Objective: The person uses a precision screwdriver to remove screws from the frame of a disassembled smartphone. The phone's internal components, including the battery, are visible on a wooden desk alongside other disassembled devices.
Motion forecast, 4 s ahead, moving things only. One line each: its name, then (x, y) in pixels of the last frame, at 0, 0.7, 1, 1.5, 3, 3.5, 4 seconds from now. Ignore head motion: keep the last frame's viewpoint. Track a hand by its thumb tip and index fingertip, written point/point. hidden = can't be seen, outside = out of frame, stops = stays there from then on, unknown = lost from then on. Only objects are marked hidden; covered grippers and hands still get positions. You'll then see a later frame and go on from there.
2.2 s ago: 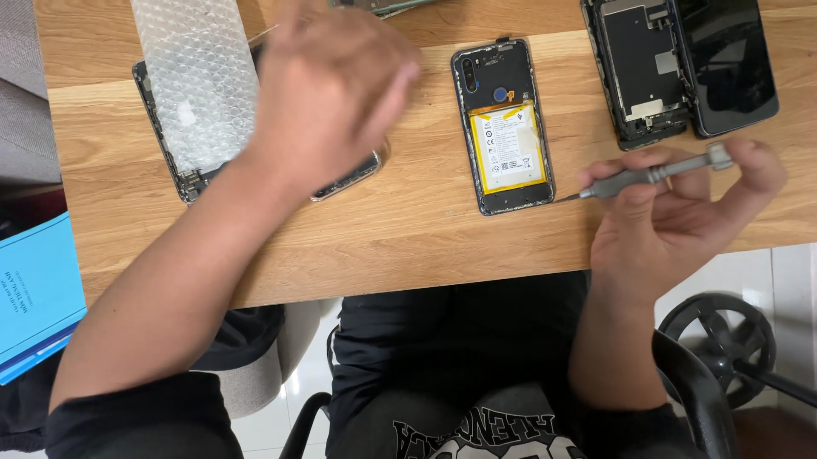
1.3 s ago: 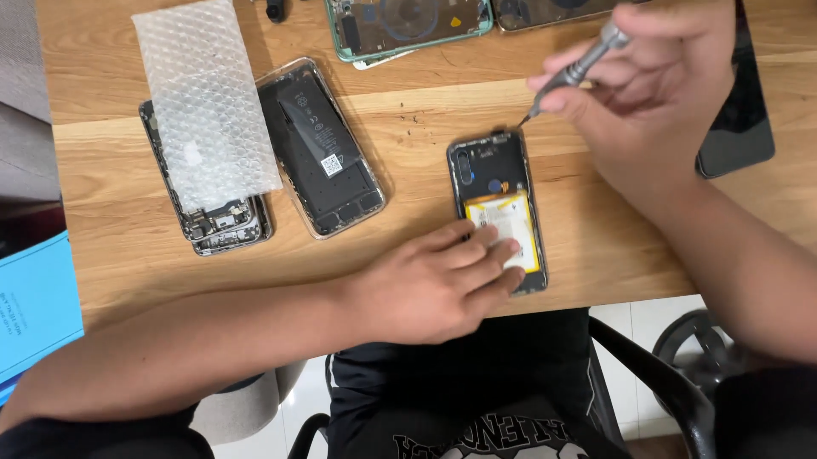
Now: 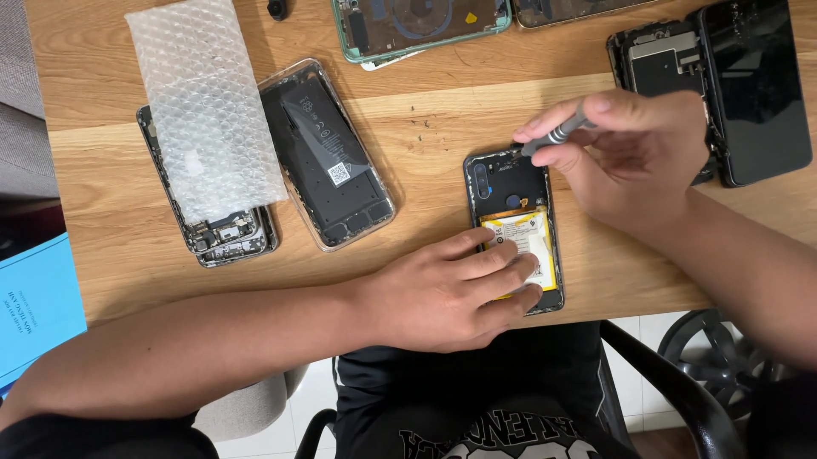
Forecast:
silver precision screwdriver: (557, 135) (556, 150) (551, 149) (552, 147) (532, 189) (538, 149) (535, 152)
left hand: (516, 309)/(531, 292) (514, 269)/(521, 206) stops
right hand: (535, 154)/(592, 100) (540, 160)/(588, 142) (552, 149)/(586, 130) (543, 156)/(588, 129) (543, 194)/(536, 221) (545, 165)/(558, 135) (519, 172)/(567, 140)

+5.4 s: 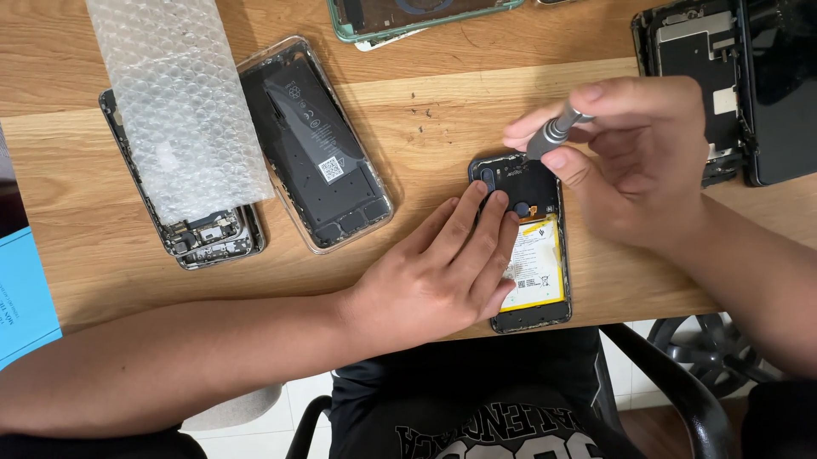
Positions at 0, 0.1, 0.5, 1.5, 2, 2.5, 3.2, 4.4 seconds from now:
silver precision screwdriver: (555, 131) (559, 130) (537, 131) (530, 137) (532, 136) (536, 142) (533, 145) (534, 87)
left hand: (518, 280)/(515, 215) (518, 281)/(515, 215) (520, 266)/(524, 209) (518, 260)/(525, 211) (518, 260)/(527, 210) (518, 260)/(525, 208) (521, 260)/(526, 210) (522, 282)/(526, 212)
right hand: (555, 151)/(592, 105) (544, 160)/(598, 106) (515, 155)/(588, 98) (547, 152)/(573, 115) (511, 184)/(578, 110) (544, 151)/(565, 124) (540, 152)/(554, 135) (502, 112)/(581, 33)

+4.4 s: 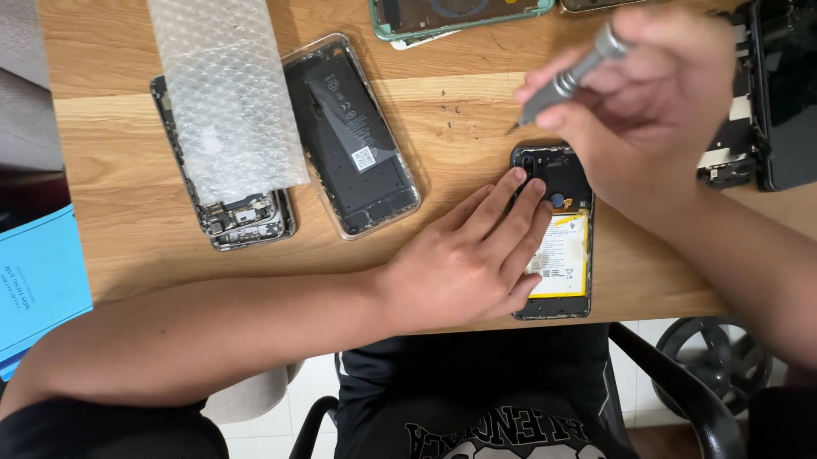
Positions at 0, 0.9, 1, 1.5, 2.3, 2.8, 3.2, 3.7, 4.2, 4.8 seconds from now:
silver precision screwdriver: (567, 82) (462, 38) (463, 37) (547, 51) (622, 124) (620, 124) (613, 128) (607, 140) (602, 145) (606, 148)
open black phone with yellow-edged battery: (553, 232) (549, 233) (548, 232) (551, 207) (555, 155) stops
left hand: (544, 273)/(549, 205) (536, 303)/(553, 223) (534, 312)/(552, 237) (540, 304)/(558, 255) (543, 231)/(550, 202) (545, 239)/(549, 208) (546, 235)/(546, 218) stops
right hand: (533, 106)/(617, 29) (441, 62)/(469, 37) (442, 61)/(471, 34) (570, 19)/(567, 31) (598, 155)/(659, 38) (598, 158)/(659, 42) (596, 166)/(657, 50) (590, 177)/(655, 67) (583, 188)/(647, 79) (584, 189)/(655, 84)

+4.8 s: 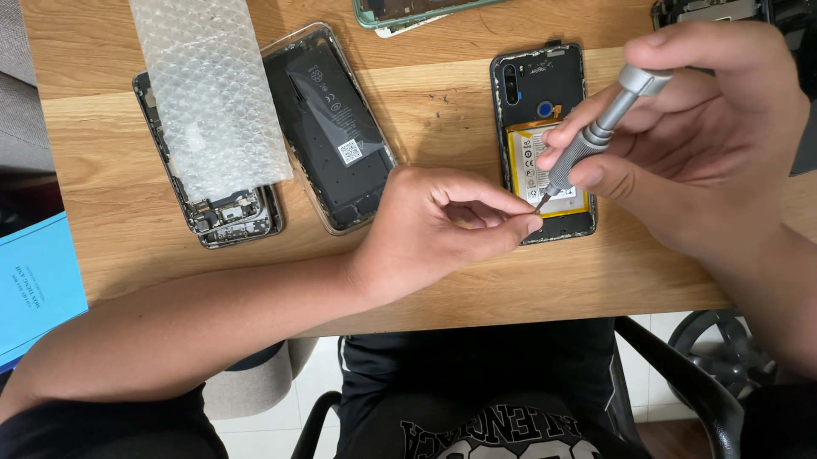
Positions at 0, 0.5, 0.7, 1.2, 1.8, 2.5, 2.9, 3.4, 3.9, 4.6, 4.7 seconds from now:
silver precision screwdriver: (596, 135) (604, 136) (649, 109) (567, 98) (558, 103) (556, 102) (553, 100) (550, 101) (552, 93) (551, 87) (551, 83)
left hand: (534, 232)/(535, 214) (540, 239)/(540, 200) (536, 238)/(543, 243) (527, 266)/(526, 252) stops
right hand: (574, 179)/(646, 63) (577, 174)/(665, 64) (607, 140)/(678, 22) (547, 116)/(632, 58) (539, 114)/(603, 65) (533, 116)/(601, 68) (532, 128)/(601, 72) (550, 112)/(595, 70) (565, 104)/(607, 61) (525, 131)/(604, 36) (560, 109)/(605, 36)

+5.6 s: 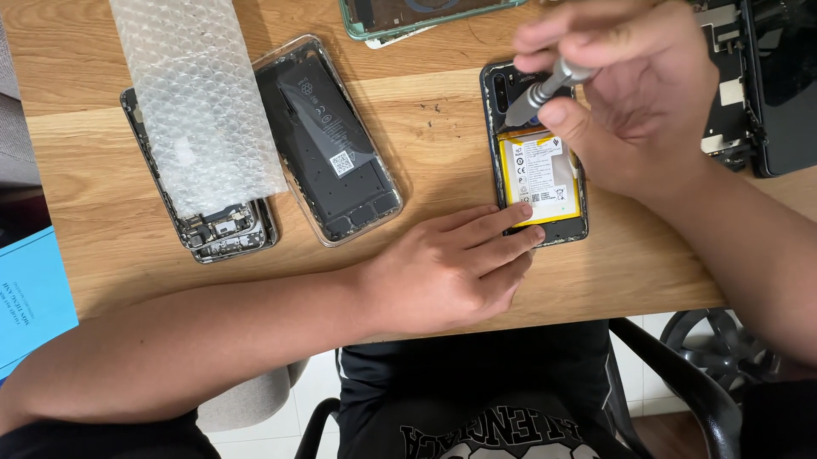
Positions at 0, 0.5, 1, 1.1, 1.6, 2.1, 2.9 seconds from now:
silver precision screwdriver: (537, 96) (542, 96) (529, 118) (532, 112) (520, 118) (521, 112) (438, 66)
right hand: (552, 108)/(584, 47) (522, 139)/(598, 53) (511, 127)/(557, 101) (511, 133)/(576, 95) (498, 115)/(538, 115) (505, 110)/(526, 89) (423, 89)/(445, 13)

